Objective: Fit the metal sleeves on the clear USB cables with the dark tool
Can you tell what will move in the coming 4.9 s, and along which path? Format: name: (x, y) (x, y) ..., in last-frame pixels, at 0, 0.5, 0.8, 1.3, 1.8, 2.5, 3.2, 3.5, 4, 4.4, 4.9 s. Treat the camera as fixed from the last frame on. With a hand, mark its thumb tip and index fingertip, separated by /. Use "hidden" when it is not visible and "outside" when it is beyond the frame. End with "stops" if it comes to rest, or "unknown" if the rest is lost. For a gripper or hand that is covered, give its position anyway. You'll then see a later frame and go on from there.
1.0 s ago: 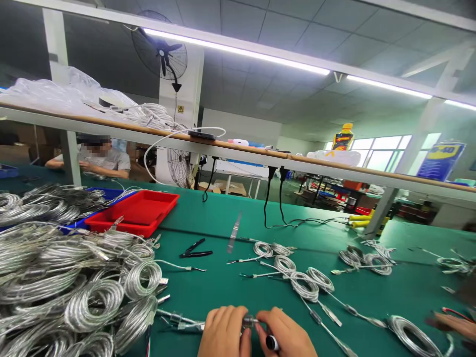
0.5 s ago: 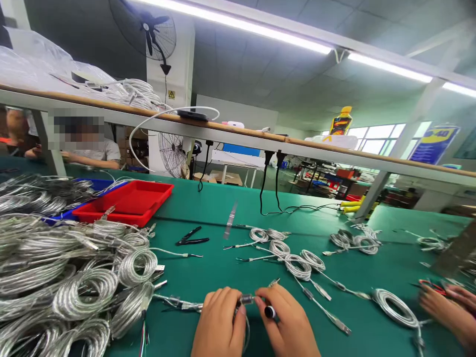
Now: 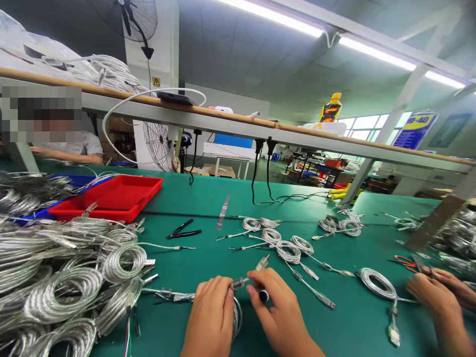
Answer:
coiled clear USB cable with metal sleeve: (236, 292) (240, 300) (244, 305) (251, 307) (251, 310) (249, 307) (248, 310) (246, 310) (247, 309) (249, 310) (245, 307)
dark cylindrical hand tool: (263, 296) (262, 275) (250, 291) (254, 297) (254, 299) (257, 294) (253, 298) (253, 296) (255, 296) (255, 298) (254, 292)
left hand: (228, 286)/(236, 293) (232, 295)/(242, 300) (235, 300)/(245, 309) (236, 307)/(247, 319) (237, 308)/(248, 319) (236, 304)/(249, 306) (239, 306)/(244, 321) (240, 307)/(248, 312) (239, 303)/(245, 316) (239, 304)/(246, 316) (239, 298)/(244, 309)
right hand: (253, 286)/(248, 281) (260, 281)/(250, 279) (247, 305)/(242, 299) (240, 302)/(254, 313) (239, 303)/(256, 316) (243, 300)/(257, 311) (239, 306)/(256, 314) (241, 302)/(256, 312) (241, 307)/(255, 312) (242, 301)/(257, 312) (241, 303)/(256, 308)

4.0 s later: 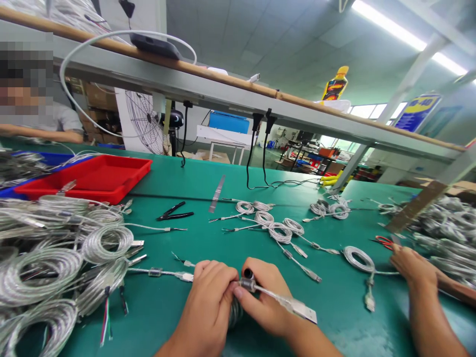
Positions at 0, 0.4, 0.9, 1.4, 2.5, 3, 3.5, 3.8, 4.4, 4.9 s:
coiled clear USB cable with metal sleeve: (239, 286) (241, 287) (238, 283) (237, 277) hidden hidden (237, 275) (238, 277) (229, 269) (242, 283)
dark cylindrical hand tool: (248, 274) (248, 275) (247, 269) (245, 268) hidden hidden hidden (261, 272) (248, 264) (242, 272)
left hand: (231, 281)/(237, 292) (231, 282)/(238, 292) (231, 275)/(236, 286) (230, 271)/(234, 287) unknown
right hand: (233, 284)/(247, 288) (235, 279)/(249, 288) (233, 280)/(248, 284) (235, 275)/(237, 274) unknown

